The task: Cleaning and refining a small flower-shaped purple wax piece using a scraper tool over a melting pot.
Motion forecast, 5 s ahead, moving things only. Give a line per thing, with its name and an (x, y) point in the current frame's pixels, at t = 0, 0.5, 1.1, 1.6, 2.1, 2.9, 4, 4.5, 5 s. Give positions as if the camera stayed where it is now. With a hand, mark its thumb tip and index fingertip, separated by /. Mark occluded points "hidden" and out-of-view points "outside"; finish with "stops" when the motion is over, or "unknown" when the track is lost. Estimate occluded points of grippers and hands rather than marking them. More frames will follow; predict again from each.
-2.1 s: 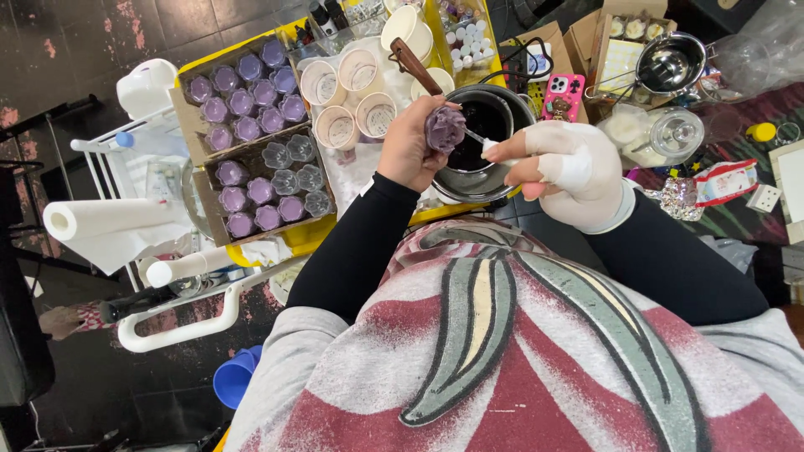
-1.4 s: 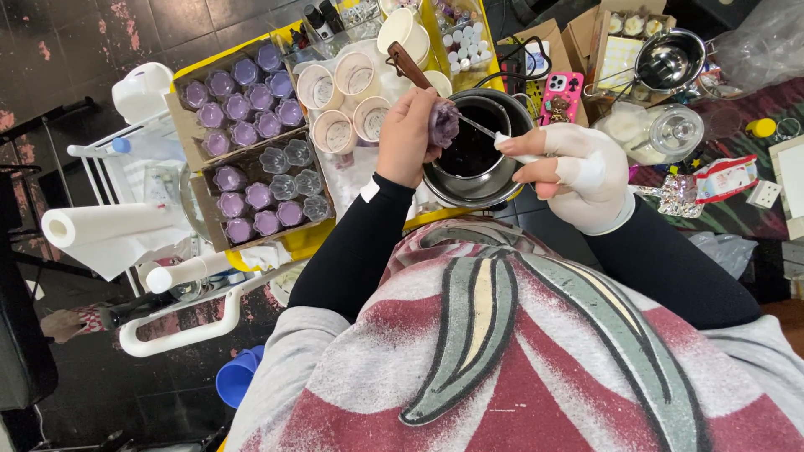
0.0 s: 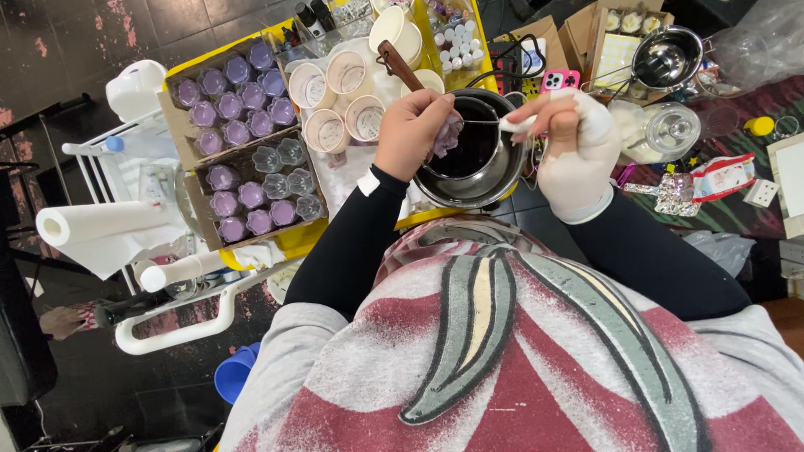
metal scraper with white handle: (500, 123) (505, 120) (500, 143) (496, 140) (498, 147) (501, 147) (491, 152) stops
left hand: (448, 97)/(452, 118) (448, 89)/(452, 112) (454, 90)/(440, 106) (437, 95)/(449, 116) (451, 106)/(444, 114) (439, 104)/(439, 118) (453, 93)/(440, 110) (444, 84)/(433, 109) (454, 91)/(456, 103)
right hand: (565, 119)/(539, 132) (576, 125)/(549, 126) (524, 145)/(521, 156) (523, 132)/(515, 140) (526, 147)/(510, 148) (525, 174)/(515, 165) (506, 189)/(516, 189) (497, 203)/(504, 191) (500, 188)/(513, 186)

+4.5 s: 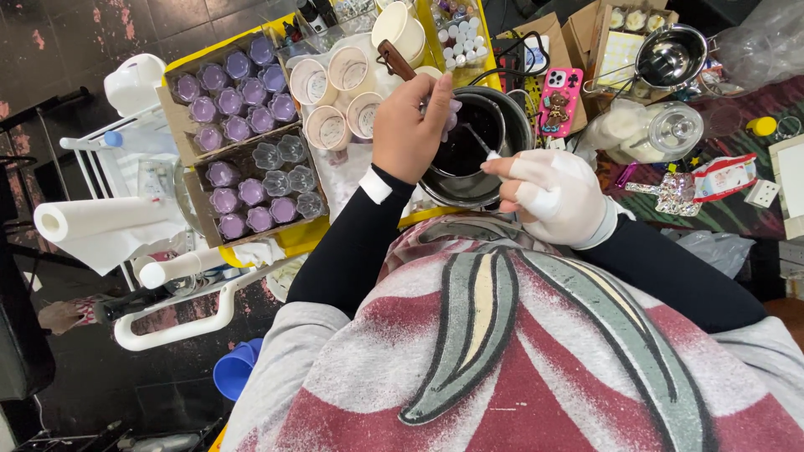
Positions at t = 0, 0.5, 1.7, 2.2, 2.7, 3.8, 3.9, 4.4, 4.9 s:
flower-shaped cup with purple wax: (450, 117) (457, 117) (451, 108) (443, 108) (448, 112) (435, 108) (438, 106) (440, 118) (451, 134)
metal scraper with white handle: (490, 153) (490, 148) (499, 154) (472, 183) (478, 180) (539, 145) (554, 140) (530, 150) (501, 169)
left hand: (447, 80)/(435, 105) (456, 88)/(458, 99) (439, 75)/(449, 84) (432, 68)/(438, 88) (442, 69)/(441, 97) (405, 71)/(437, 91) (409, 75)/(437, 93) (417, 85)/(449, 105) (430, 102)/(453, 113)
right hand: (499, 201)/(506, 189) (502, 185)/(515, 184) (520, 179)/(525, 178) (494, 248)/(497, 228) (505, 237)/(498, 221) (590, 184)/(577, 174) (650, 182)/(616, 167) (566, 195)/(574, 193) (515, 256)/(522, 215)

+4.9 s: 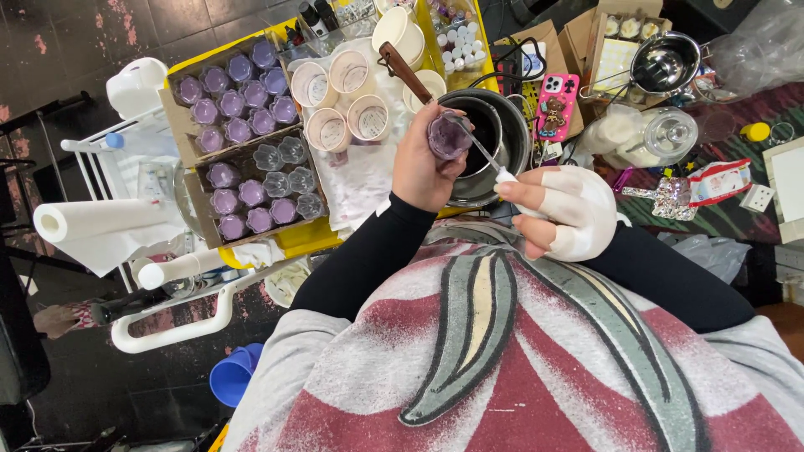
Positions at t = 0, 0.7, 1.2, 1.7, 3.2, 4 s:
flower-shaped cup with purple wax: (450, 136) (457, 162) (458, 153) (461, 150) stops
metal scraper with white handle: (500, 171) (503, 157) (494, 181) (519, 172) (515, 179) (505, 157)
left hand: (429, 104)/(452, 115) (445, 127)/(461, 140) (447, 119)/(463, 136) (454, 118)/(474, 139) (464, 120)/(474, 139) (461, 111)/(474, 134)
right hand: (515, 257)/(522, 216) (544, 157)/(544, 167) (509, 246)/(523, 224) (542, 228)/(555, 213) (557, 273)/(548, 225) (547, 219)/(547, 192)

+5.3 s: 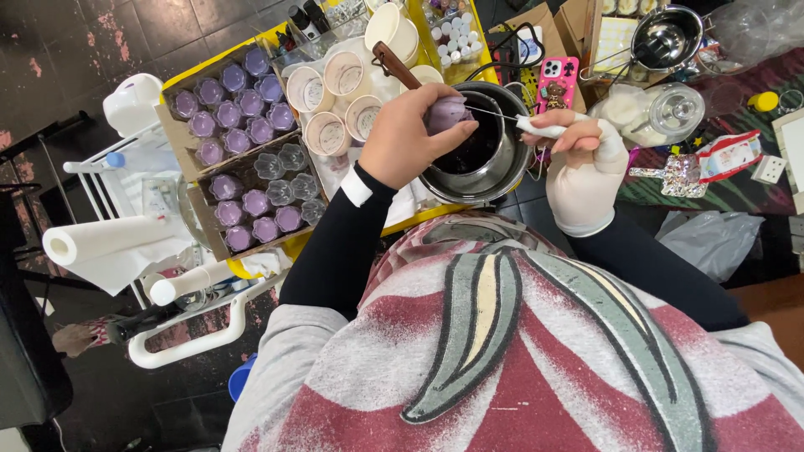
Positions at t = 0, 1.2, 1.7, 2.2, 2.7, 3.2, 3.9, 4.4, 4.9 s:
flower-shaped cup with purple wax: (447, 116) (431, 115) (426, 133) (419, 140) (410, 135) (422, 135) (447, 120) (454, 118) (475, 143)
metal scraper with white handle: (519, 122) (507, 137) (499, 134) (482, 143) (466, 164) (489, 148) (572, 116) (597, 127) (537, 163)
left hand: (471, 128)/(453, 98) (454, 132)/(427, 91) (411, 120)/(427, 111) (437, 142)/(414, 122) (426, 133)/(400, 118) (406, 125)/(415, 116) (421, 110)/(447, 94) (430, 86)/(456, 102) (470, 104)/(493, 132)
right hand: (563, 130)/(559, 144) (535, 138)/(529, 150) (522, 129)/(516, 141) (508, 154)/(508, 158) (497, 190)/(488, 186) (508, 154)/(512, 162) (617, 119)/(605, 117) (723, 166)/(674, 147) (560, 206)/(568, 204)

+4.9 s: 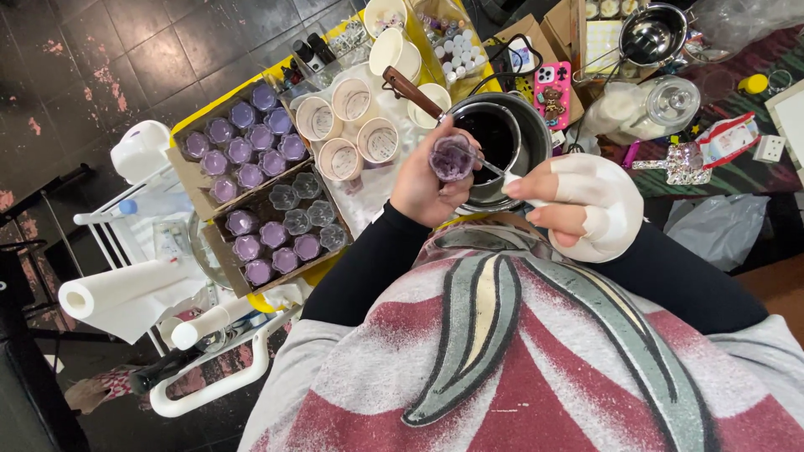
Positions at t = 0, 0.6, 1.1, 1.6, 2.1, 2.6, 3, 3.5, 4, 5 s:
flower-shaped cup with purple wax: (452, 158) (450, 168) (449, 161) (448, 178) (449, 179) (445, 167) (457, 149) (467, 133) (461, 127) (466, 132)
metal scraper with white handle: (506, 176) (493, 155) (499, 180) (486, 148) (475, 130) (477, 136) (513, 119) (525, 116) (534, 161) (530, 167)
left hand: (443, 122)/(468, 146) (432, 125)/(462, 153) (413, 130)/(459, 140) (437, 139)/(458, 159) (438, 138)/(460, 163) (429, 126)/(453, 150) (452, 114)/(464, 134) (490, 126)/(471, 126) (487, 118)/(472, 118) (487, 130)/(479, 116)
right hand: (533, 214)/(539, 213) (537, 148)/(530, 171) (529, 222)/(529, 221) (534, 118)/(522, 143) (502, 70)/(499, 106) (518, 107)/(515, 124) (578, 97)/(556, 111) (595, 78)/(571, 93) (564, 183)/(565, 187) (556, 191)/(552, 191)

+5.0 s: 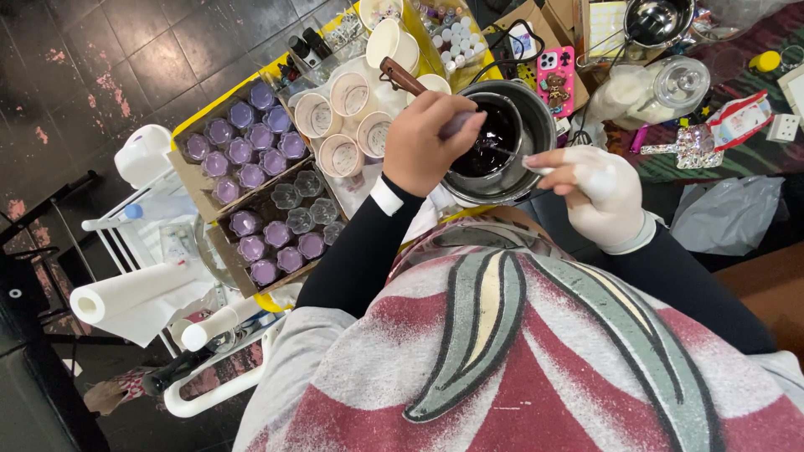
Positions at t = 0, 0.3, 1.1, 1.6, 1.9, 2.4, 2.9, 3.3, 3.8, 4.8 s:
flower-shaped cup with purple wax: (457, 124) (439, 131) (436, 139) (431, 136) (418, 135) (417, 136) (413, 142) (414, 149) (414, 161) (412, 173)
metal scraper with white handle: (524, 158) (521, 149) (518, 158) (531, 135) (522, 117) (494, 135) (454, 156) (451, 173) (452, 169) (453, 189)
left hand: (478, 121)/(471, 108) (459, 118)/(455, 113) (433, 122)/(441, 120) (417, 117)/(434, 114) (390, 114)/(421, 115) (394, 118)/(414, 110) (380, 125)/(406, 123) (384, 122)/(411, 128) (401, 125)/(420, 140) (412, 137)/(429, 159)
right hand: (551, 181)/(547, 182) (562, 125)/(547, 143) (546, 160)/(543, 167) (581, 134)/(567, 145) (591, 85)/(564, 100) (545, 146)/(540, 153) (492, 178)/(489, 173) (482, 205)/(485, 197) (502, 226)/(496, 199) (502, 266)/(498, 224)

